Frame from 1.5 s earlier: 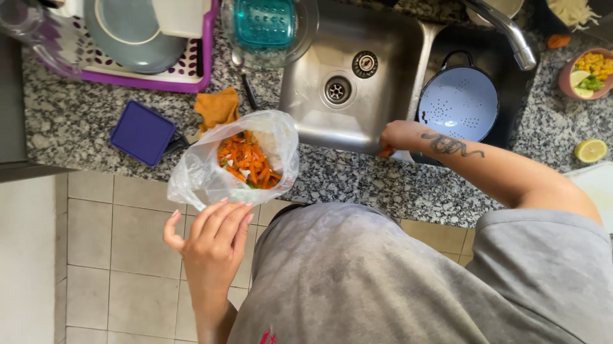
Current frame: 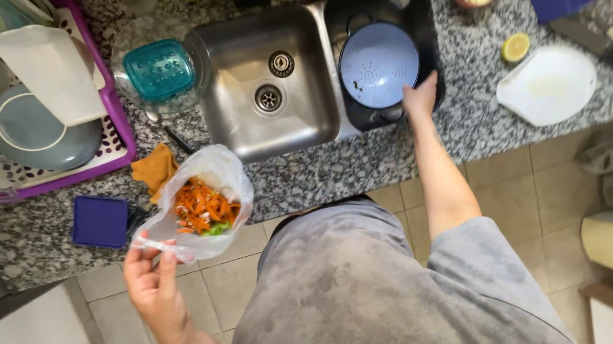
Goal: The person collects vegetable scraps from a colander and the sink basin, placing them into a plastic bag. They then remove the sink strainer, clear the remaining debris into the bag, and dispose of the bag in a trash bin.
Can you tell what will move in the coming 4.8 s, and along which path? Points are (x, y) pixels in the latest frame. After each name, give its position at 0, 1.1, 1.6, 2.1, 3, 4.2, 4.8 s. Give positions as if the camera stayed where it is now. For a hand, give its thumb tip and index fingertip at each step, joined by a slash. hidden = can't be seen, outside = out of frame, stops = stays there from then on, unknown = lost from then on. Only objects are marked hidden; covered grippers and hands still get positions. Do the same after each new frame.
clear plastic bag of vegetable scraps: (199, 205) (210, 204) (204, 201) (207, 192) (217, 205) (209, 198) (213, 191)
light blue colander: (379, 65) (266, 98) stops
small green vegetable scraps: hidden (384, 107) (384, 107) (373, 106) (358, 115) hidden (368, 105)
left hand: (167, 252)/(140, 236) (179, 258)/(141, 246) (176, 254)/(134, 243) (182, 245)/(140, 236) (195, 262)/(156, 249) (185, 253)/(142, 238) (192, 243)/(150, 229)
right hand: (402, 85)/(428, 72) (303, 111)/(304, 108) (316, 105)/(321, 105) (372, 121)/(377, 108) (353, 117)/(355, 115) (384, 97)/(376, 97) (368, 108)/(365, 102)

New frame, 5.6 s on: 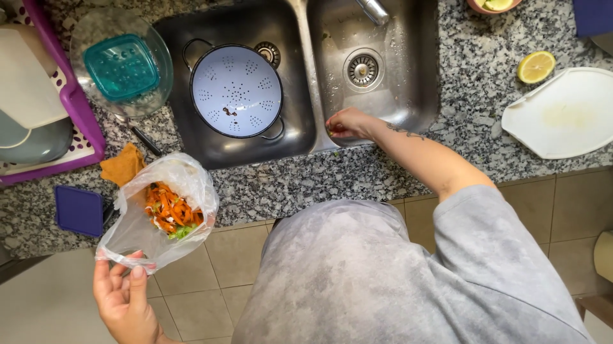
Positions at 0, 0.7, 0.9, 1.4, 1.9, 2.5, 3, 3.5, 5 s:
clear plastic bag of vegetable scraps: (163, 212) (169, 229) (160, 231) (136, 232) (137, 229) (214, 265) (569, 320) outside outside
left hand: (139, 268)/(102, 255) (143, 282)/(104, 266) (130, 287)/(91, 271) (105, 295)/(67, 274) (96, 282)/(63, 261) outside/(150, 285) outside/(597, 330) outside outside
right hand: (328, 127)/(327, 126) (336, 161)/(334, 159) (333, 163)/(330, 159) (161, 248)/(159, 249) (164, 230)/(150, 237) (257, 255)/(255, 193) (556, 301)/(582, 300) outside outside

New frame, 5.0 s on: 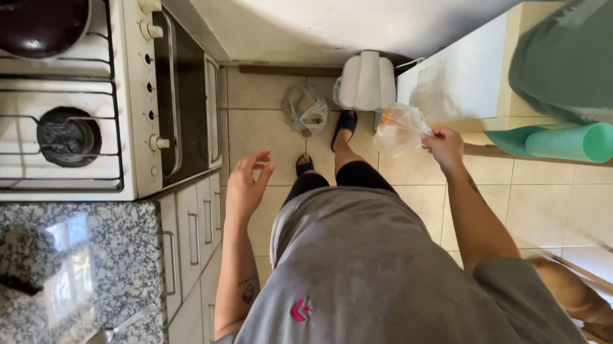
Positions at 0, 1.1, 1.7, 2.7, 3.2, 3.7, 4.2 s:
clear plastic bag of vegetable scraps: (402, 130) (374, 83) (369, 91) hidden hidden hidden hidden
left hand: (274, 166)/(269, 154) (277, 160)/(275, 154) (282, 172)/(280, 175) unknown
right hand: (421, 137)/(429, 135) (397, 98)/(392, 100) (357, 103)/(356, 105) (335, 138)/(335, 137) (309, 196)/(307, 191) outside outside

